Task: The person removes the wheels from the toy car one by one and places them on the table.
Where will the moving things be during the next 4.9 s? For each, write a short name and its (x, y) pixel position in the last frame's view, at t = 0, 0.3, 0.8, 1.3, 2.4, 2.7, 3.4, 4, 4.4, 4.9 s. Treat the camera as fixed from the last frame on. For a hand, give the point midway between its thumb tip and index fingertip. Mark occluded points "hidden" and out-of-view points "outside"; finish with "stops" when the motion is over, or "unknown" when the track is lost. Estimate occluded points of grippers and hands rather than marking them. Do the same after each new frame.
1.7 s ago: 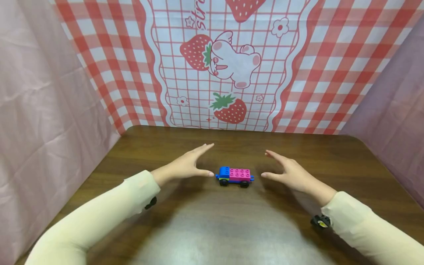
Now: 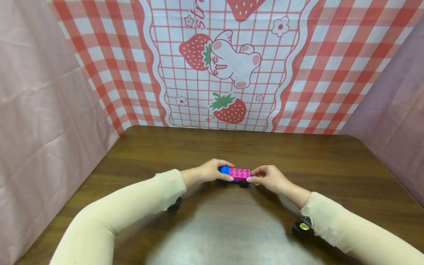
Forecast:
blue and pink toy car: (235, 174) (235, 174) (235, 172) (237, 166) (228, 153) (227, 156) (226, 158) (226, 158) (226, 157) (226, 154)
black toy wheel: (244, 185) (244, 184) (248, 177) (250, 165) (239, 149) (237, 154) (236, 155) (237, 155) (237, 154) (238, 150)
black toy wheel: (224, 183) (223, 182) (226, 181) (230, 178) (222, 166) (221, 171) (220, 170) (222, 170) (222, 170) (222, 166)
left hand: (238, 172) (238, 173) (239, 172) (242, 164) (233, 152) (234, 155) (232, 157) (233, 156) stops
right hand: (252, 177) (251, 176) (253, 168) (254, 155) (243, 153) (241, 157) (239, 159) (240, 159) (240, 159) (242, 149)

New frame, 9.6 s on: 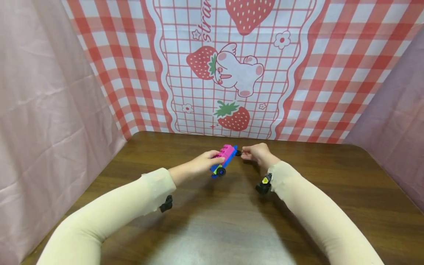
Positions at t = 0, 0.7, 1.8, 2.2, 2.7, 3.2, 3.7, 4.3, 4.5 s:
blue and pink toy car: (224, 158) (223, 155) (223, 150) (223, 150) (223, 150) (223, 151) (224, 152) (220, 151) (219, 151)
black toy wheel: (221, 172) (221, 168) (223, 163) (223, 162) (222, 162) (222, 165) (223, 164) (224, 157) (227, 154)
left hand: (228, 158) (227, 156) (228, 150) (228, 149) (228, 150) (228, 151) stops
right hand: (246, 149) (246, 149) (230, 163) (228, 161) (226, 164) (226, 168) (227, 169) (227, 158) (229, 154)

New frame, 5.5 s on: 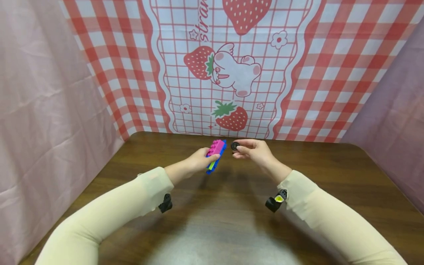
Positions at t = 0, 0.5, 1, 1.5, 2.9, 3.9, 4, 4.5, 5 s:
blue and pink toy car: (215, 155) (217, 155) (219, 156) (217, 156) (221, 157) (223, 154) (224, 154) (223, 149) (226, 144)
black toy wheel: (235, 146) (242, 145) (245, 148) (246, 153) (246, 153) hidden hidden hidden hidden
left hand: (221, 154) (222, 155) (224, 155) (222, 155) (226, 158) (228, 155) (228, 155) (225, 147) (222, 145)
right hand: (239, 144) (248, 144) (252, 147) (253, 151) (255, 144) (235, 145) (234, 147) (237, 145) (241, 140)

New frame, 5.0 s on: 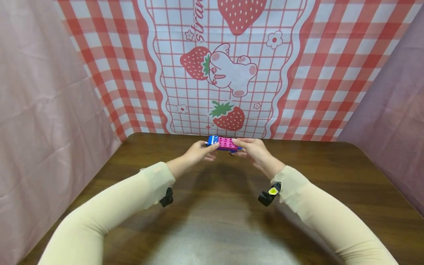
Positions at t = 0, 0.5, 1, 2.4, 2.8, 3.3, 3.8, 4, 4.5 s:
blue and pink toy car: (223, 144) (220, 142) (216, 147) (214, 156) (214, 158) (216, 158) (217, 155) stops
black toy wheel: hidden (216, 134) (219, 135) (225, 152) (224, 155) (226, 154) (231, 150) (232, 147) (233, 143)
left hand: (219, 145) (218, 140) (216, 137) (222, 157) (219, 160) (223, 160) (226, 156) stops
right hand: (237, 140) (233, 144) (227, 148) (228, 152) (225, 158) (228, 158) (233, 151) (235, 147) (236, 139)

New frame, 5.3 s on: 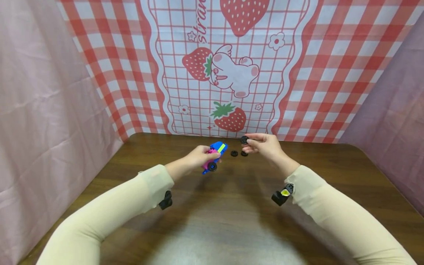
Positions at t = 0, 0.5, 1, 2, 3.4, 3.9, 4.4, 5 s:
black toy wheel: (244, 140) (251, 141) (255, 145) (255, 155) stops
right hand: (250, 137) (256, 139) (261, 145) (260, 153) (261, 148) (252, 148) (244, 149) (229, 160)

